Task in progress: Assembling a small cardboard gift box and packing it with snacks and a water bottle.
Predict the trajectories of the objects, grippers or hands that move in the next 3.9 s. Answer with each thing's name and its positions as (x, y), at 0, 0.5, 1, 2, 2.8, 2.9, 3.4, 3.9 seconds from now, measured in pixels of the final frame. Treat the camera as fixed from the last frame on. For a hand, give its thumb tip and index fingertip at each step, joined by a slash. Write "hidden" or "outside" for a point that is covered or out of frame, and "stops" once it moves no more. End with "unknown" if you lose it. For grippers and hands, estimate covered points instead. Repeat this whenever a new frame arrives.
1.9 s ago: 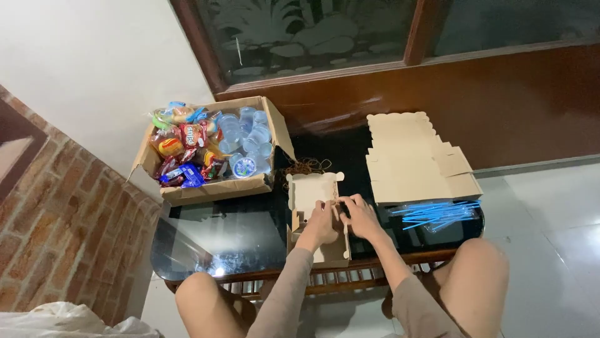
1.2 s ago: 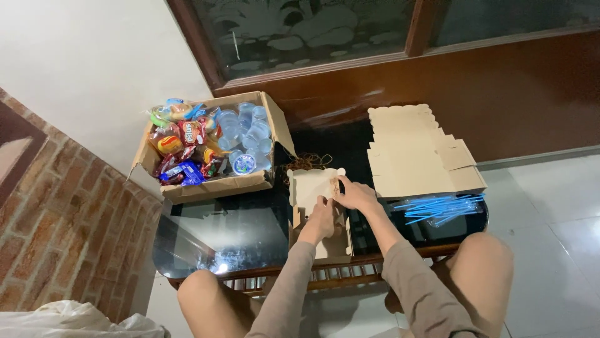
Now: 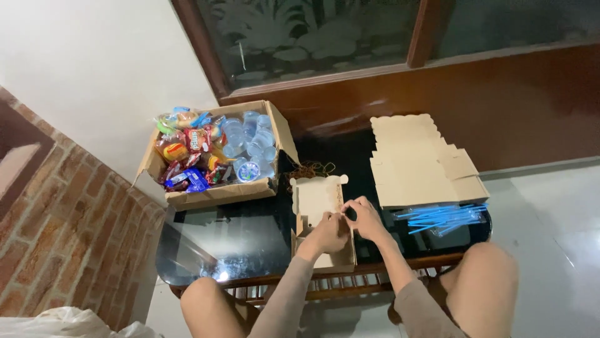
left hand: (348, 239)/(344, 222) (282, 220)/(286, 215) (291, 222)/(296, 218) (307, 216)/(300, 186) (294, 227)/(298, 219) (294, 228)/(299, 220) (296, 226)/(287, 205) (290, 229)/(286, 202)

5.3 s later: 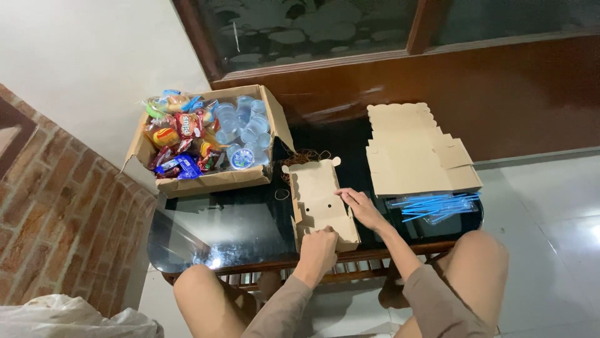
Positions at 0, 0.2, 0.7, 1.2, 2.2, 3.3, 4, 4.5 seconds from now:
left hand: (329, 256)/(331, 242) (332, 255)/(331, 242) (336, 245)/(328, 240) (329, 250)/(348, 213) (347, 221)/(348, 209) (346, 226)/(346, 212) (337, 212)/(343, 207) (339, 212)/(340, 209)
right hand: (343, 194)/(334, 191) (343, 192)/(337, 189) (348, 199)/(349, 191) (345, 209)/(347, 203) (349, 209)/(357, 224) (348, 208)/(349, 209) stops

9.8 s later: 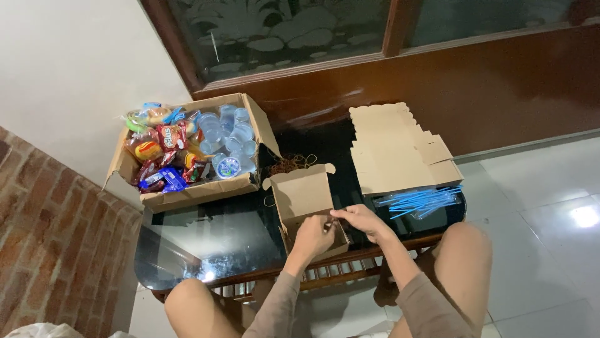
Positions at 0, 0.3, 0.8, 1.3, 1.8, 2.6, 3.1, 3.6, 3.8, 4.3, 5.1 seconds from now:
left hand: (332, 227)/(335, 232) (336, 234)/(338, 230) (333, 240)/(333, 229) (327, 235)/(329, 234) (286, 226)/(276, 222) (280, 229)/(285, 226) (290, 230)/(289, 223) (281, 231)/(286, 225) (281, 226)/(286, 225) (281, 229)/(286, 227) (281, 226)/(278, 230)
right hand: (331, 214)/(336, 220) (331, 214)/(341, 229) (332, 218)/(345, 228) (337, 215)/(348, 227) (339, 216)/(347, 223) (294, 216)/(291, 222) (290, 216)/(288, 225) (288, 225)/(286, 236) (287, 222)/(292, 239) (288, 223)/(295, 235) (291, 225)/(291, 231)

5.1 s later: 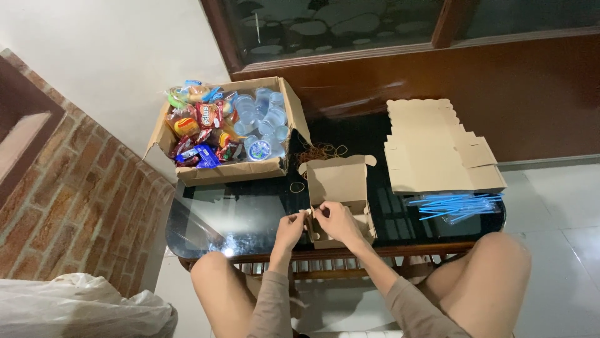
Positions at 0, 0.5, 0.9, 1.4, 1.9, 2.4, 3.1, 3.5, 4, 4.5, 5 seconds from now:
left hand: (307, 213)/(303, 217) (308, 213)/(309, 218) (309, 214)/(309, 218) (307, 212)/(310, 216) (302, 217)/(304, 220) (302, 219)/(305, 219) (306, 216)/(305, 218) (307, 216)/(308, 218) (307, 215)/(309, 217) (312, 213)/(313, 214) (312, 212)/(315, 211)

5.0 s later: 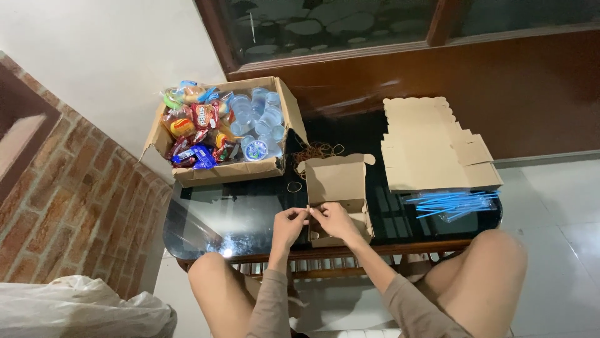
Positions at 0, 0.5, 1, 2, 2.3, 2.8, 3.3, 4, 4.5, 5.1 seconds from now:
left hand: (308, 212)/(312, 211) (308, 214)/(312, 212) (309, 212)/(312, 211) (318, 209)/(313, 216) (311, 207)/(312, 214) (310, 208)/(312, 207) (311, 209)/(312, 216) (317, 211)/(315, 227) stops
right hand: (312, 213)/(317, 219) (314, 214)/(316, 214) (317, 215)/(317, 218) (317, 220)/(321, 221) (318, 222)/(319, 214) (318, 222)/(319, 211) (319, 224)/(319, 210) (322, 225)/(320, 216) (324, 224)/(327, 236) (320, 232)/(329, 243)

